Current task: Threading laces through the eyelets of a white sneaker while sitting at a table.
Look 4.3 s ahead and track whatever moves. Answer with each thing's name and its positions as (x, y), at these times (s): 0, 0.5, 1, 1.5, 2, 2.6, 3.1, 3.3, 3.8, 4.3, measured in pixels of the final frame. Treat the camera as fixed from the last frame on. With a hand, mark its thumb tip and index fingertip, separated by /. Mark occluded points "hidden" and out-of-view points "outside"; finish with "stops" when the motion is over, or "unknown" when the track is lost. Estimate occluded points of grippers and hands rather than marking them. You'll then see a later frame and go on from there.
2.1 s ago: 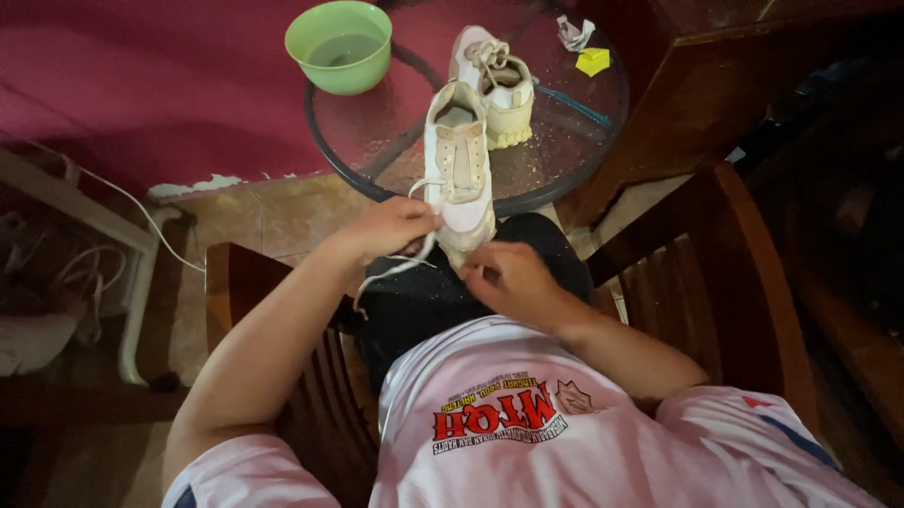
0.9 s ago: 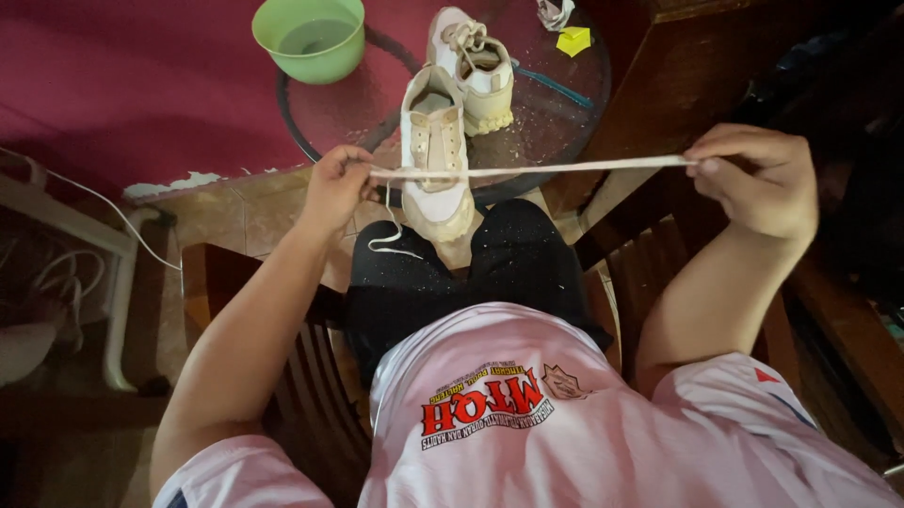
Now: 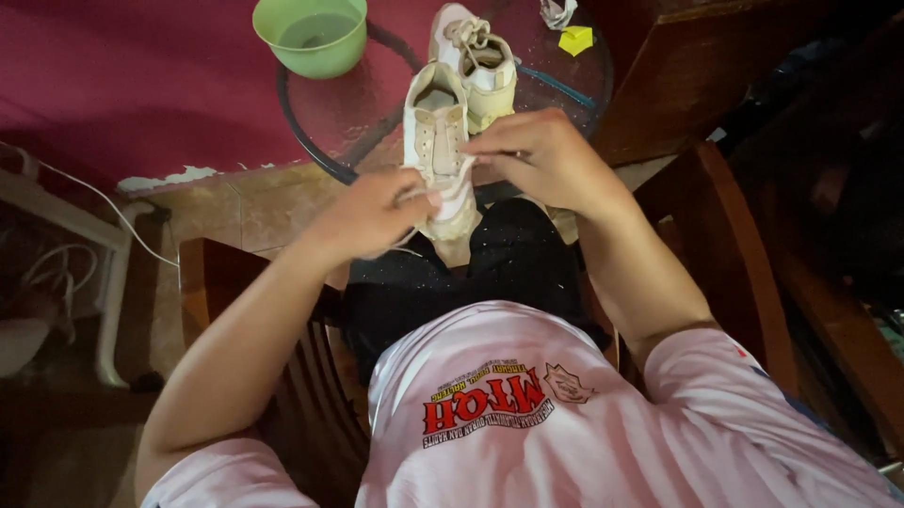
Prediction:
white shoelace: (445, 186) (426, 188) (439, 177) (445, 177) (446, 176) (451, 174) (454, 174) (452, 176) (457, 175) (522, 144)
left hand: (434, 197)/(425, 201) (444, 180)/(436, 169) (433, 174)/(430, 169) (450, 168)/(448, 164) (452, 167)/(453, 162) (451, 175)/(448, 159) (450, 179)/(453, 150) (458, 190)/(454, 150) (469, 215)/(451, 150) (466, 212)/(452, 155)
right hand: (487, 157)/(460, 153) (438, 168)/(434, 164) (455, 161)/(450, 159) (458, 157)/(457, 159) (459, 155)/(449, 146) (469, 172)/(464, 162) (467, 167)/(461, 162) (470, 161)/(466, 160) (475, 147)/(472, 149) (682, 83)/(679, 73)

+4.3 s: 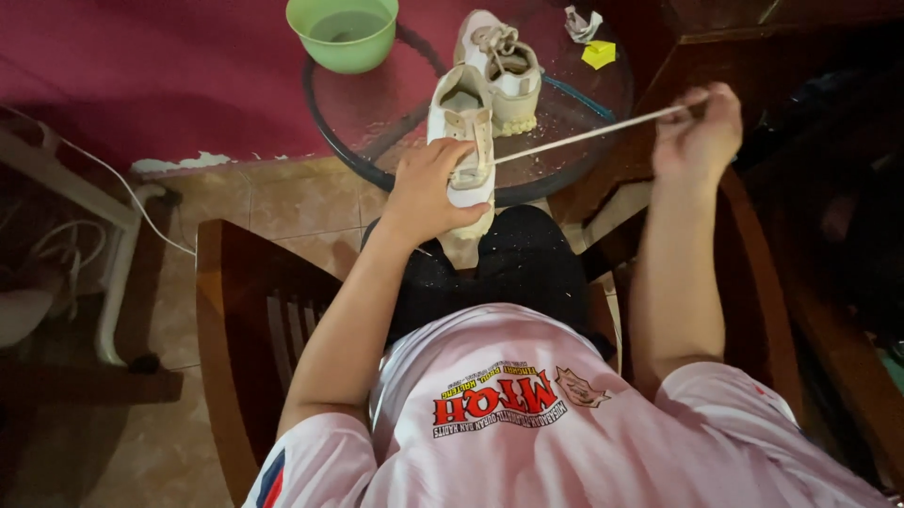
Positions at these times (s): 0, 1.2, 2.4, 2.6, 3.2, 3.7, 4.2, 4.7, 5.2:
white sneaker, partly laced: (462, 151) (469, 140) (465, 146) (464, 150) (461, 149) (466, 145) (466, 140) (465, 138) (472, 134)
white shoelace: (544, 147) (504, 155) (479, 168) (506, 156) (476, 173) (475, 159) (474, 155) (542, 154) (553, 170)
left hand: (486, 209)/(475, 151) (474, 198)/(460, 145) (475, 201)/(460, 149) (477, 200)/(460, 149) (446, 169)/(451, 161) (439, 154)/(437, 151) (438, 153)/(436, 152) (481, 237)/(485, 174) (484, 193)/(488, 164)
right hand: (708, 96)/(707, 86) (541, 148)/(537, 142) (492, 154)/(489, 154) (543, 142)/(538, 144) (493, 156)/(490, 153) (501, 146)/(500, 147) (508, 144)/(505, 144) (628, 178)/(604, 177) (612, 130)/(609, 125)

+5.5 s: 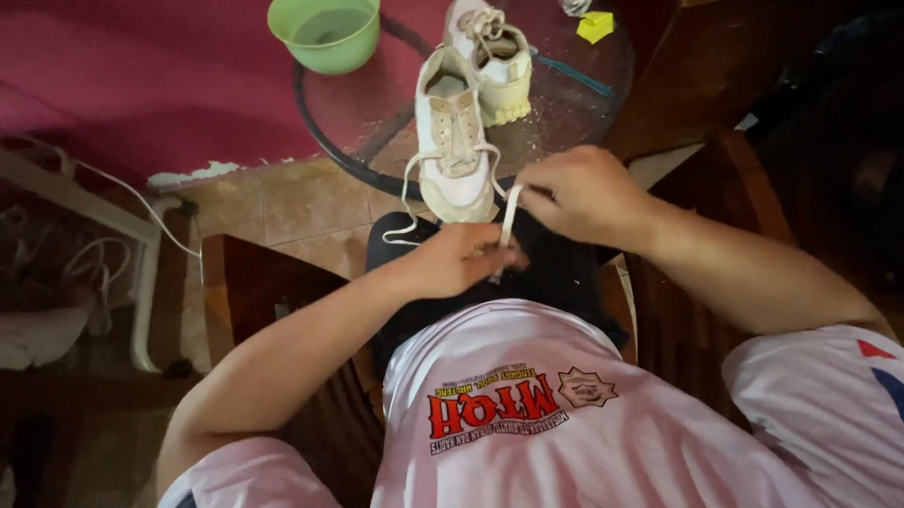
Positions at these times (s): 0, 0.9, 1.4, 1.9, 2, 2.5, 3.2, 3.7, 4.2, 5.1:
white shoelace: (494, 183) (457, 160) (455, 151) (453, 150) (453, 150) (452, 157) (448, 158) (447, 157) (445, 161) (410, 159)
left hand: (513, 253)/(525, 244) (439, 153)/(444, 143) (459, 154)/(439, 145) (441, 153)/(436, 144) (441, 153)/(436, 143) (447, 156)/(435, 146) (445, 159)/(434, 148) (445, 159)/(433, 149) (431, 148)/(429, 145) (345, 124)/(333, 105)
right hand: (523, 187)/(527, 197) (469, 131)/(455, 128) (464, 143)/(457, 135) (455, 147)/(449, 145) (455, 147)/(449, 144) (455, 154)/(451, 148) (449, 153)/(445, 153) (450, 154)/(441, 153) (445, 151)/(436, 146) (472, 149)/(449, 152)

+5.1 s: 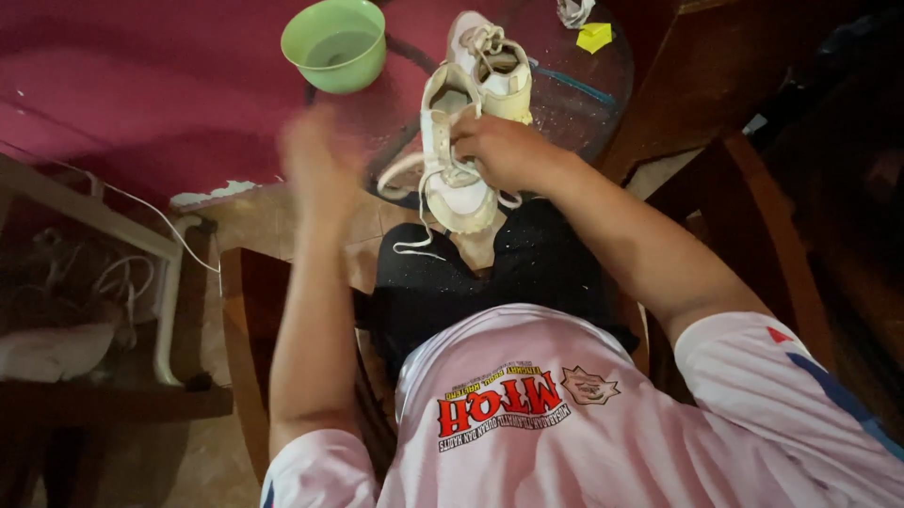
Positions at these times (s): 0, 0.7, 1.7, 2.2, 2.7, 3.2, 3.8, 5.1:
white shoelace: (417, 172) (434, 163) (431, 169) (436, 173) (452, 156) (449, 134) (441, 155) (461, 164)
left hand: (354, 142)/(342, 125) (370, 149)/(371, 148) (419, 153)/(417, 152) (438, 187)/(431, 189) (435, 151)/(448, 125) (394, 150)/(396, 162) (425, 143)/(443, 138) (468, 152)/(473, 148)
right hand: (475, 161)/(454, 164) (480, 157)/(475, 159) (492, 156)/(483, 159) (482, 160)/(467, 148) (474, 182)/(474, 131) (625, 72)/(611, 65) (498, 128)/(480, 131) (478, 139)/(469, 132)

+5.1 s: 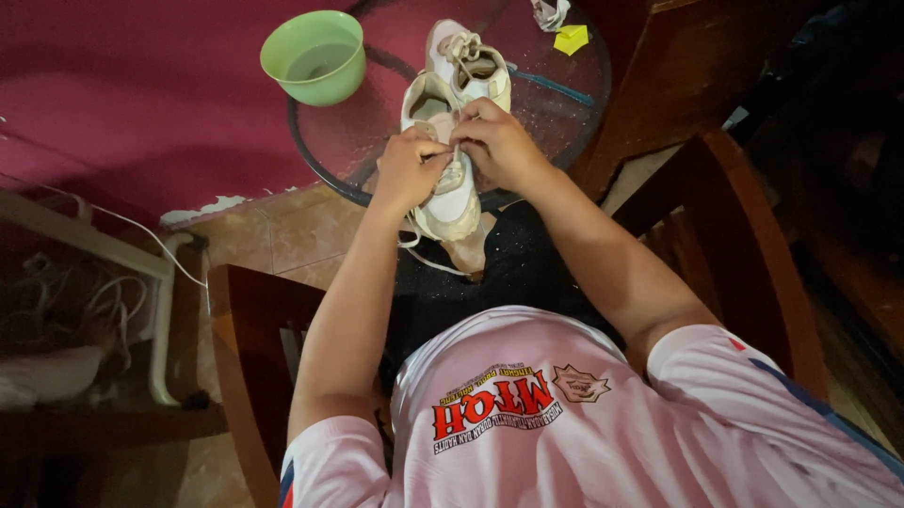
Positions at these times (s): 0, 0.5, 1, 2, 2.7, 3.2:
white shoelace: (444, 169) (449, 170) (450, 168) (492, 140) (475, 150) (479, 141)
left hand: (450, 156)/(455, 153) (450, 158)/(455, 150) (443, 160)/(444, 144) (464, 169)/(465, 150) (471, 189)/(461, 138) (472, 189)/(449, 133)
right hand: (459, 143)/(449, 137) (462, 156)/(457, 147) (459, 154)/(455, 149) (615, 74)/(609, 58) (492, 141)/(488, 141) (542, 126)/(545, 99)

